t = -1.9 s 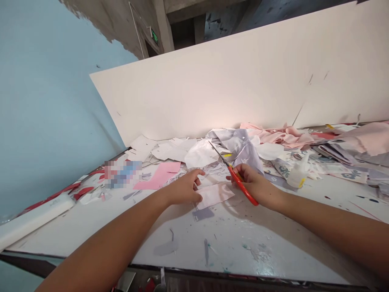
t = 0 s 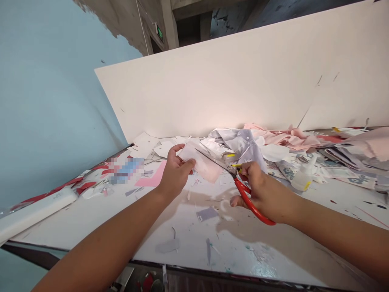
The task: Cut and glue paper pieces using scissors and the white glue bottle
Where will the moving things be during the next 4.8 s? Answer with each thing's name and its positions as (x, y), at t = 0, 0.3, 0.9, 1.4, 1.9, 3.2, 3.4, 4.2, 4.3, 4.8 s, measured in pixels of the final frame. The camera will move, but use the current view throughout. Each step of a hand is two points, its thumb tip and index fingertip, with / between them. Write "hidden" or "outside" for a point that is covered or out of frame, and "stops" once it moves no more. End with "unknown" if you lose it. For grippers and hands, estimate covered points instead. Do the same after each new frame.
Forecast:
red and yellow handled scissors: (235, 178) (232, 177) (232, 177) (233, 178) (232, 179) (232, 178) (235, 178) (244, 168) (242, 169) (235, 178)
right hand: (232, 199)/(245, 180) (231, 199)/(241, 183) (229, 197)/(239, 182) (232, 196)/(242, 183) (232, 193)/(244, 185) (229, 187)/(240, 181) (232, 187)/(243, 177) (238, 179)/(246, 171) (237, 181)/(246, 172) (232, 202)/(243, 177)

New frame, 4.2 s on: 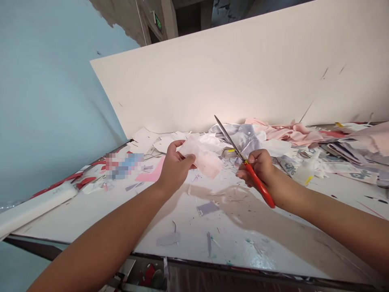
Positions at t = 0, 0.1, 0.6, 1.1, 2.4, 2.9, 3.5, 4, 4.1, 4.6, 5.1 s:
red and yellow handled scissors: (246, 163) (243, 164) (236, 173) (235, 172) (236, 172) (236, 173) (242, 170) (246, 169) (244, 170) (239, 175) (237, 176)
pale pink paper piece: (202, 158) (203, 159) (201, 159) (205, 162) (212, 167) (213, 167) (207, 166) (208, 166) (208, 167) (209, 165) (212, 168)
left hand: (193, 155)/(186, 144) (194, 155)/(186, 144) (193, 154)/(185, 144) (198, 157)/(190, 145) (203, 162)/(195, 147) (203, 162)/(195, 147) (200, 163)/(196, 151) (200, 163)/(197, 153) (200, 163)/(197, 153) (200, 158)/(198, 151) (203, 161)/(204, 153)
right hand: (240, 174)/(247, 166) (238, 176)/(248, 166) (233, 196)/(244, 171) (231, 192)/(243, 171) (228, 188)/(244, 174) (234, 180)/(248, 177) (235, 179)/(248, 171) (239, 179)/(244, 168) (237, 183)/(246, 167) (234, 191)/(245, 172) (233, 192)/(243, 174)

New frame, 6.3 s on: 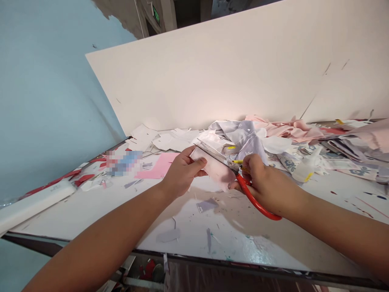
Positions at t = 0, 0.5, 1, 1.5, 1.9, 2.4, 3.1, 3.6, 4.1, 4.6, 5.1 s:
red and yellow handled scissors: (238, 173) (238, 173) (242, 168) (243, 162) (236, 175) (239, 166) (233, 171) (232, 172) stops
left hand: (207, 158)/(208, 151) (208, 159)/(209, 150) (205, 158)/(205, 151) (202, 158)/(200, 150) (201, 157)/(201, 151) (203, 159)/(203, 152) (205, 157)/(205, 150) (206, 157)/(205, 148) (206, 159)/(199, 147) (207, 160)/(201, 150) (207, 160)/(202, 150)
right hand: (233, 179)/(243, 171) (241, 177)/(246, 173) (237, 173)/(249, 172) (235, 178)/(252, 163) (234, 186)/(245, 171) (236, 186)/(246, 171) (231, 189)/(242, 171) (231, 188)/(242, 175) unknown

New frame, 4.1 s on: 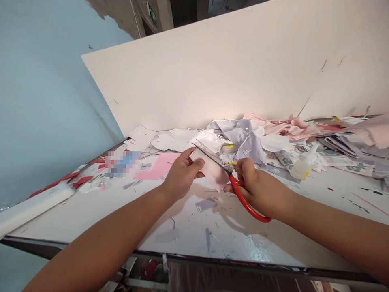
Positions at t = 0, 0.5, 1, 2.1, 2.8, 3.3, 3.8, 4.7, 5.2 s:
red and yellow handled scissors: (230, 172) (231, 173) (232, 174) (242, 159) (241, 160) (244, 157) stops
pale pink paper piece: (210, 168) (211, 168) (212, 169) (216, 177) (220, 180) (217, 177) (216, 176) (217, 175) (225, 178)
left hand: (204, 159)/(197, 147) (204, 160)/(199, 149) (205, 160)/(200, 150) (208, 162)/(206, 153) (214, 167)/(213, 159) (211, 166)/(210, 158) (211, 165)/(209, 157) (209, 164)/(207, 156) (211, 174)/(210, 167)

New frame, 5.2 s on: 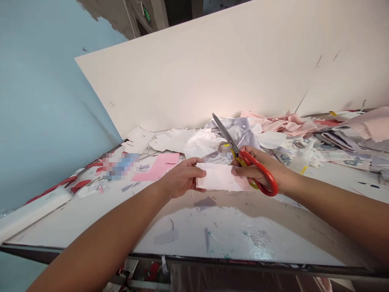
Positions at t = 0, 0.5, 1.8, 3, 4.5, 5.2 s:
red and yellow handled scissors: (239, 154) (254, 143) (238, 164) (232, 164) stops
pale pink paper piece: (222, 177) (210, 161) (201, 143) (199, 145) (199, 148) (199, 149)
left hand: (208, 174)/(207, 167) (206, 169)/(205, 160) (195, 152)/(194, 145) (189, 154)/(185, 151) (192, 155)/(190, 150) (194, 156)/(190, 153)
right hand: (233, 174)/(242, 162) (239, 151)/(258, 146) (229, 178)/(238, 162) (225, 178)/(238, 158) (226, 177)/(239, 165) (225, 175)/(242, 166)

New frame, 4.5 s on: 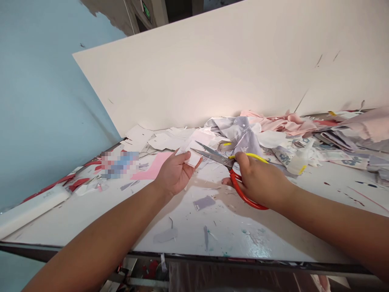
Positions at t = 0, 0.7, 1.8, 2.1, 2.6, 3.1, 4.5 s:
right hand: (225, 176)/(238, 164) (224, 174)/(241, 165) (226, 173)/(243, 167) (227, 173)/(243, 168) (228, 174)/(242, 171) (229, 170)/(239, 165) (227, 178)/(241, 161)

